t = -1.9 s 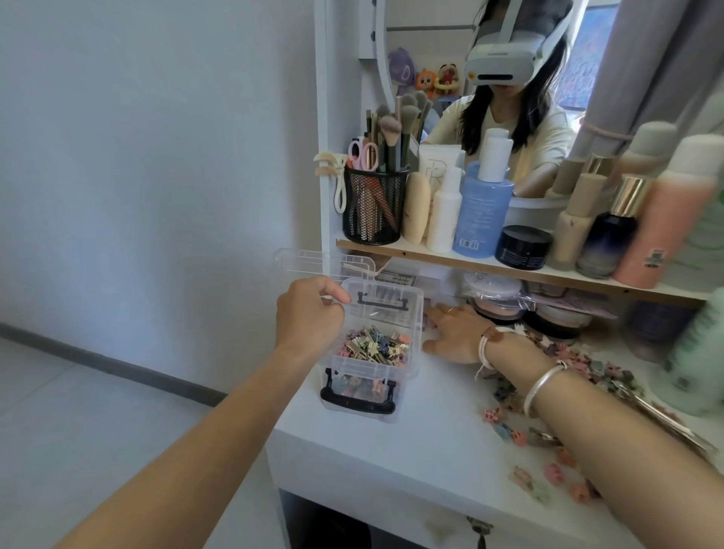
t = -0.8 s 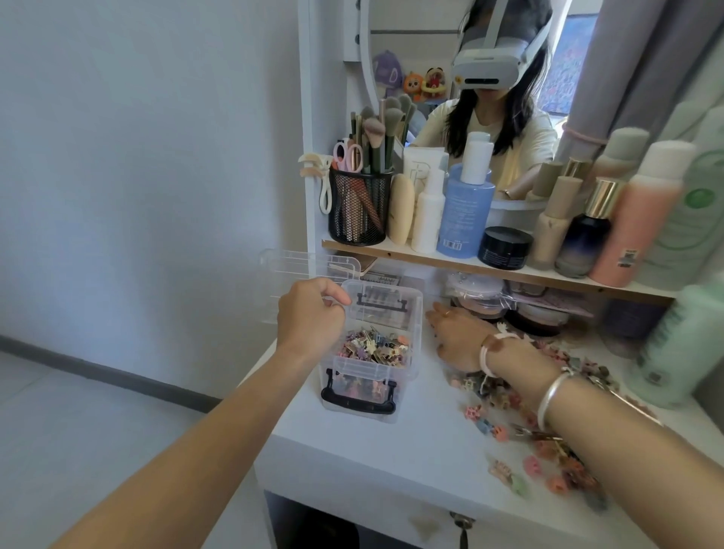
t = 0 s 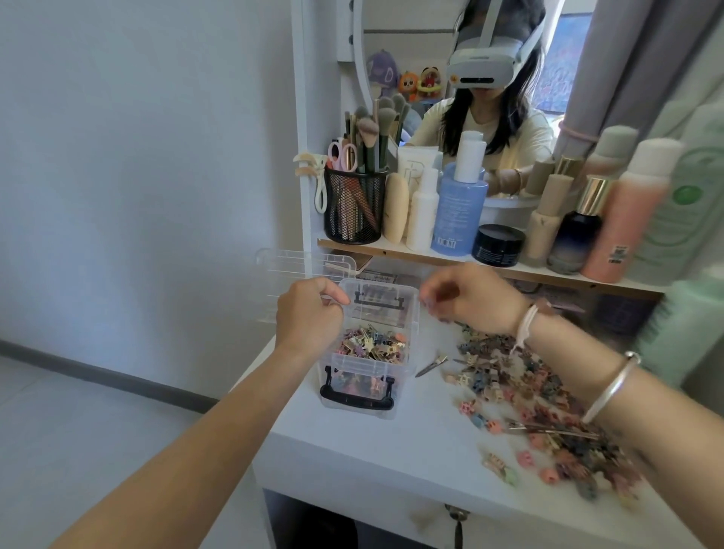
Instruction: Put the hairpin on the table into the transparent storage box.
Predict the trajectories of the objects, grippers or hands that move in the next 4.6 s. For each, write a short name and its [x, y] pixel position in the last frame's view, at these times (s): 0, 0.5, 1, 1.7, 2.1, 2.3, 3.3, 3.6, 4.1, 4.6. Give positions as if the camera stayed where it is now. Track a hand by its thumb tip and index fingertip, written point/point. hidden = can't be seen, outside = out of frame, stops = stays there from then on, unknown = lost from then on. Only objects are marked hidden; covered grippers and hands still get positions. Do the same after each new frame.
small metal hair clip: [431, 366] [431, 366] [431, 366] [432, 315] hidden hidden hidden hidden hidden hidden
blue-grey hair clip: hidden hidden hidden hidden hidden [471, 353] [459, 360] [469, 355] [470, 356] [400, 294]
left hand: [329, 306]/[354, 303] [334, 307]/[359, 304] [336, 305]/[360, 303] [339, 309]/[365, 306] [344, 309]/[372, 307] [348, 308]/[376, 307] stops
right hand: [429, 305]/[418, 307] [450, 328]/[427, 325] [446, 329]/[428, 333] [444, 308]/[438, 303] [458, 327]/[438, 322] [469, 366]/[446, 339] [461, 367]/[454, 350] [471, 363]/[462, 349] [470, 366]/[461, 346] [403, 305]/[393, 294]

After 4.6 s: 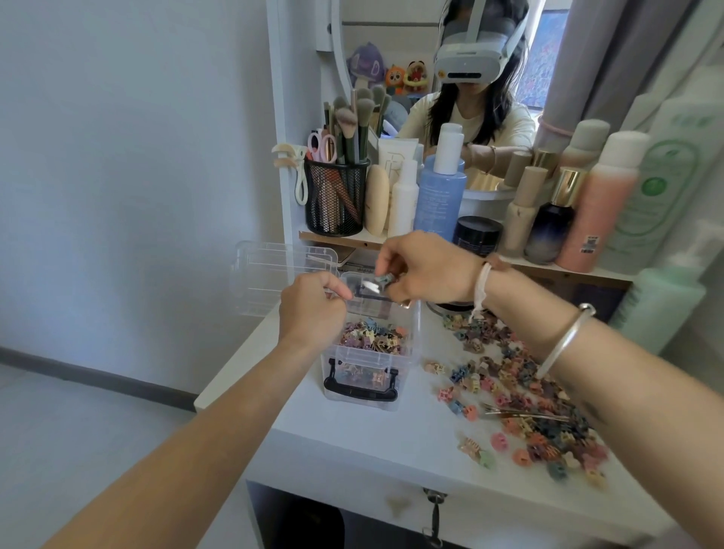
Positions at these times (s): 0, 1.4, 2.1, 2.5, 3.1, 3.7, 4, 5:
left hand: [330, 300]/[356, 297] [331, 307]/[358, 305] [332, 306]/[358, 306] [331, 307]/[358, 306] [331, 306]/[359, 305] [331, 308]/[359, 306] [335, 311]/[361, 310] [341, 324]/[372, 323]
right hand: [382, 295]/[373, 285] [408, 294]/[404, 285] [445, 371]/[439, 371] [414, 282]/[413, 285] [438, 399]/[432, 382] [406, 279]/[397, 279] [439, 311]/[439, 320] [472, 367]/[453, 347]

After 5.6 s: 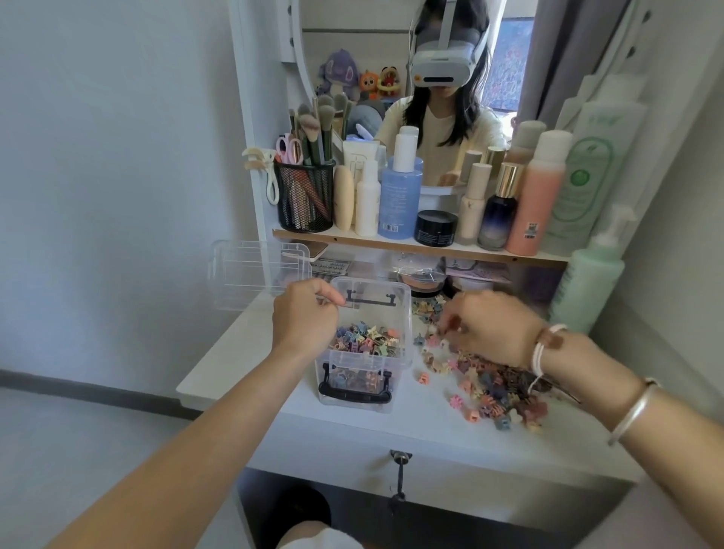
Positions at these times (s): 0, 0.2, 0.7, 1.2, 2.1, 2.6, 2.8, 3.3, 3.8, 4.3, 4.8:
dark mini claw clip: [442, 332] [397, 293] hidden hidden hidden hidden hidden hidden hidden hidden hidden
pink mini claw clip: hidden hidden hidden hidden hidden [428, 337] [430, 338] [394, 326] [354, 314] hidden hidden
left hand: [319, 305]/[346, 301] [323, 303]/[349, 301] [325, 302]/[350, 298] [322, 305]/[348, 299] [316, 297]/[341, 289] [318, 296]/[342, 288] [321, 294]/[343, 289] [322, 293]/[345, 289] [324, 293]/[346, 290] stops
right hand: [440, 325]/[432, 323] [399, 295]/[393, 287] [409, 375]/[410, 361] [410, 292]/[404, 287] [421, 330]/[408, 339] [400, 283]/[390, 282] [427, 337]/[420, 327] [418, 285]/[410, 284] [363, 288]/[355, 255] [415, 318]/[400, 292] [418, 304]/[413, 306]

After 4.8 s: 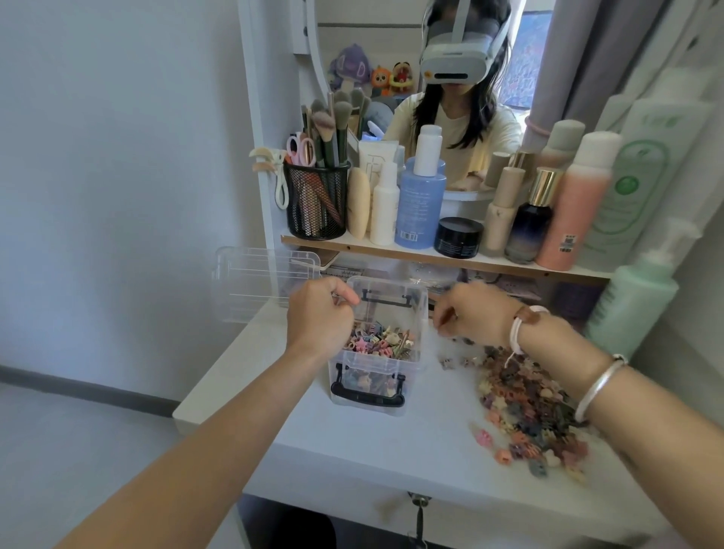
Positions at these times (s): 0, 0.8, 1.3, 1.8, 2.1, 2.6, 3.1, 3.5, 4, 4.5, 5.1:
long silver hair clip: hidden hidden hidden hidden hidden [584, 388] [568, 383] [560, 378] [430, 357] stops
long silver hair clip: hidden hidden hidden hidden hidden hidden hidden hidden hidden [571, 384] [564, 365]
left hand: [337, 304]/[361, 302] [337, 305]/[360, 304] [337, 306]/[361, 304] [337, 307]/[361, 305] [341, 312]/[368, 309] [361, 318]/[389, 319] [365, 321]/[396, 322] [365, 322]/[397, 322] [369, 323]/[401, 324] [380, 324]/[413, 323] [379, 324]/[413, 323]
right hand: [438, 322]/[432, 324] [446, 351]/[431, 352] [406, 291]/[390, 277] [473, 383]/[459, 374] [472, 346]/[454, 350] [494, 333]/[481, 325] [544, 378]/[539, 351] [542, 355]/[530, 350] [446, 290]/[444, 280] [550, 392]/[555, 375] [560, 356]/[550, 346]

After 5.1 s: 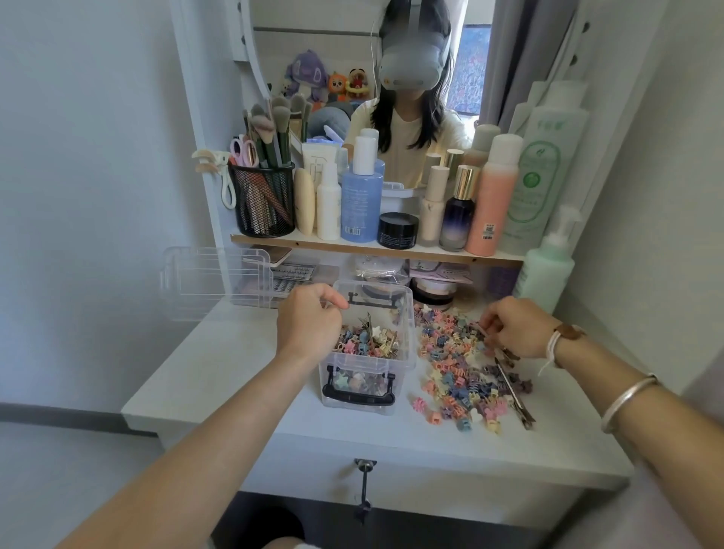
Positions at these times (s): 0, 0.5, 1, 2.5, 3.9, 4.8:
long silver hair clip: [491, 338] [370, 296] [371, 332] hidden hidden hidden
long silver hair clip: [514, 394] [514, 394] [514, 396] [370, 336] hidden hidden
right hand: [486, 330]/[479, 323] [384, 301]/[377, 294] [505, 400]/[484, 359] [518, 345]/[509, 335] [487, 351]/[469, 337] [410, 322]/[394, 291]

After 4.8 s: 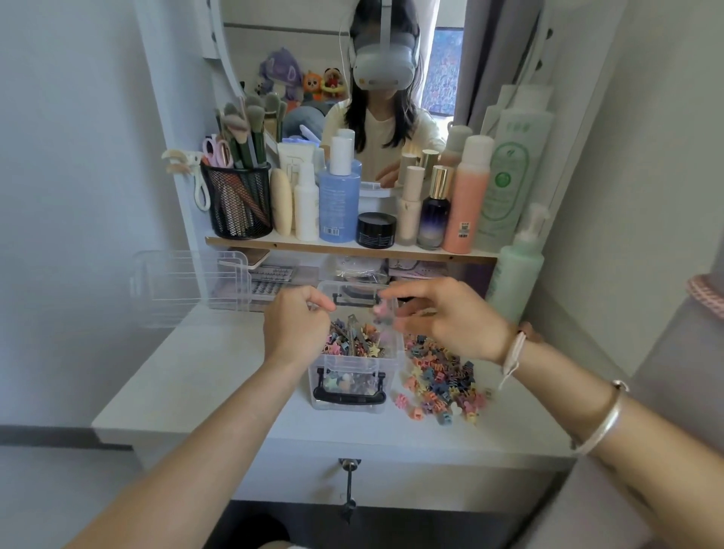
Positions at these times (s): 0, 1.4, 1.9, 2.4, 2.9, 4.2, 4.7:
left hand: [307, 310]/[333, 305] [281, 313]/[298, 294] [281, 311]/[297, 295] [282, 309]/[300, 293] [285, 309]/[302, 294] [296, 317]/[312, 300] [296, 317]/[313, 302]
right hand: [390, 321]/[374, 291] [384, 383]/[372, 377] [371, 293]/[363, 292] [384, 355]/[371, 355] [385, 311]/[374, 296] [435, 422]/[413, 383] [433, 378]/[418, 386]

